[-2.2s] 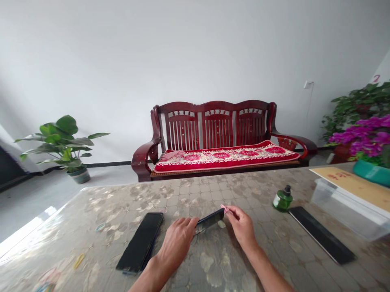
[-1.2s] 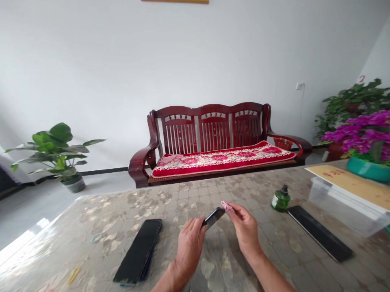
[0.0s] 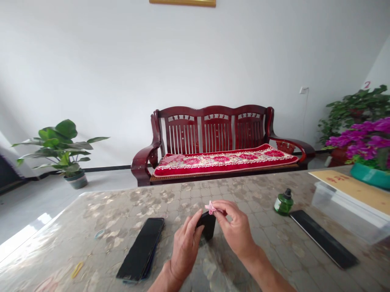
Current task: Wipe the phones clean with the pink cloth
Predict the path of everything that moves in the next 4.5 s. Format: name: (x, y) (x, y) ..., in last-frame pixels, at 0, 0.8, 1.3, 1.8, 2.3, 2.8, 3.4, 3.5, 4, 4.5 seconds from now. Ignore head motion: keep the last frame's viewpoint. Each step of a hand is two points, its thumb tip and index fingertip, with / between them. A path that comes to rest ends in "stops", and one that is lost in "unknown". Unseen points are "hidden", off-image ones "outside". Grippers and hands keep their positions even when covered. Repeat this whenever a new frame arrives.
dark blue smartphone: (207, 225) (202, 229) (202, 224) (209, 235) (212, 246) (213, 249) stops
small pink cloth: (211, 208) (206, 207) (215, 220) (214, 214) (211, 221) (210, 226) (205, 234) (205, 230) stops
left hand: (198, 225)/(201, 212) (195, 219)/(198, 211) (192, 211)/(195, 204) (199, 209)/(199, 207) (200, 220)/(202, 218) (196, 234)/(201, 225) (212, 279)/(211, 250) (214, 284)/(210, 249) (216, 287)/(211, 250) (215, 284)/(210, 251)
right hand: (216, 209)/(212, 208) (212, 212)/(203, 211) (212, 219)/(211, 222) (215, 216)/(215, 215) (213, 221)/(211, 220) (211, 225)/(209, 224) (209, 234)/(204, 242) (208, 229)/(204, 236) (205, 230)/(202, 237) (205, 229)/(202, 236)

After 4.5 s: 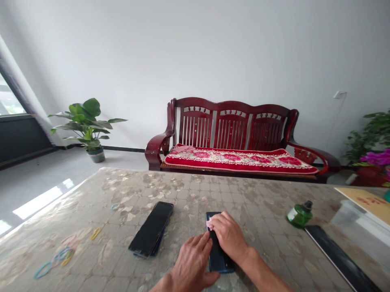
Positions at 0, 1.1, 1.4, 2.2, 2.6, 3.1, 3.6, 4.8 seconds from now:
small pink cloth: (210, 223) (216, 222) (216, 218) (217, 221) (218, 215) (218, 218) (218, 218) (220, 221)
left hand: (217, 277)/(215, 244) (216, 275)/(215, 243) (217, 273)/(214, 241) (218, 274)/(212, 244) (214, 259)/(212, 243) (217, 276)/(213, 242) (217, 277)/(213, 242) (215, 272)/(214, 242)
right hand: (213, 223)/(208, 229) (220, 223)/(214, 225) (221, 218)/(214, 221) (221, 222)/(214, 224) (223, 216)/(215, 218) (223, 219)/(215, 221) (222, 220)/(215, 222) (223, 219)/(217, 224)

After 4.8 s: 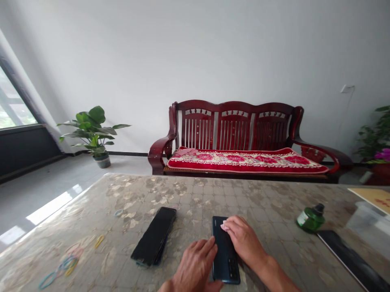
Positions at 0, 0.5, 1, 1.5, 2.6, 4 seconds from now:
small pink cloth: (224, 226) (222, 229) (216, 227) (214, 232) (223, 236) (222, 226)
right hand: (227, 225)/(222, 230) (223, 228)/(219, 234) (218, 226)/(213, 232) (216, 232)/(212, 238) (224, 236)/(221, 242) (223, 225)/(219, 233)

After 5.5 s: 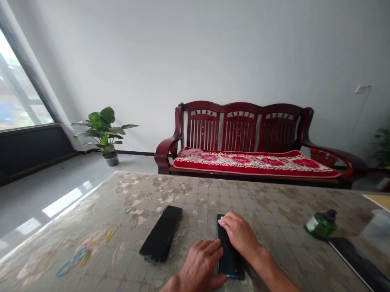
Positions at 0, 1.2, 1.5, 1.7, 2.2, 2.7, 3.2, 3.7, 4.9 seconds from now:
dark blue smartphone: (229, 247) (229, 245) (230, 245) (231, 246) (229, 248) (220, 235) (224, 244) (227, 247) (228, 253)
small pink cloth: (222, 221) (232, 228) (234, 231) (235, 233) (235, 234) (237, 228) (230, 225) (226, 237) (220, 238)
left hand: (229, 282)/(224, 258) (221, 270)/(225, 254) (209, 248)/(225, 247) (216, 235)/(239, 232) (217, 232)/(237, 227) (209, 247)/(205, 230) (211, 275)/(221, 248) (218, 275)/(225, 267) (226, 288)/(224, 276)
right hand: (223, 221)/(220, 229) (234, 228)/(228, 230) (236, 233)/(230, 234) (235, 233)/(231, 236) (236, 234)/(232, 238) (239, 230)/(235, 232) (232, 226)/(228, 228) (229, 239)/(223, 244) (223, 240)/(217, 246)

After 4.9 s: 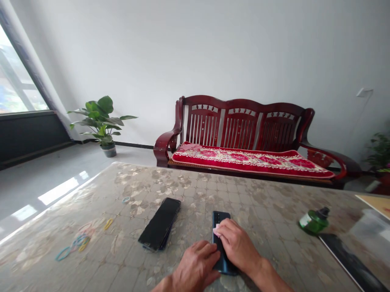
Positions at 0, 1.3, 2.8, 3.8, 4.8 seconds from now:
small pink cloth: (217, 230) (223, 212) (220, 233) (227, 215) (227, 206)
left hand: (221, 275)/(219, 264) (219, 272)/(222, 260) (217, 271)/(220, 262) (215, 268)/(221, 257) (216, 263)/(229, 247)
right hand: (220, 232)/(214, 237) (221, 210)/(218, 213) (224, 234)/(218, 238) (228, 214)/(224, 219) (226, 206)/(226, 210)

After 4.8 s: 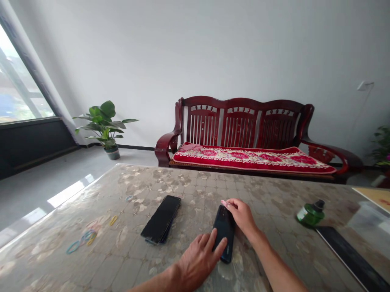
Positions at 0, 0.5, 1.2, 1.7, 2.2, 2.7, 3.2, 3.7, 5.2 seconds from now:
dark blue smartphone: (223, 234) (221, 222) (209, 221) (206, 223) (209, 219) (208, 220) (210, 220) (210, 220) (212, 226)
small pink cloth: (225, 203) (226, 195) (218, 192) (212, 209) (224, 207) (217, 210) (209, 215) (209, 214) (228, 207)
left hand: (214, 256)/(226, 241) (208, 238)/(221, 223) (197, 223)/(202, 220) (198, 222)/(202, 221) (196, 220)/(200, 219) (197, 220)/(201, 219) (197, 220)/(202, 219) (198, 219)/(202, 219) (201, 233)/(205, 221)
right hand: (224, 202)/(224, 207) (227, 194)/(225, 193) (222, 192)/(219, 193) (216, 212)/(210, 212) (226, 208)/(222, 212) (220, 210)/(215, 213) (211, 214)/(207, 218) (212, 214)/(208, 219) (227, 206)/(223, 206)

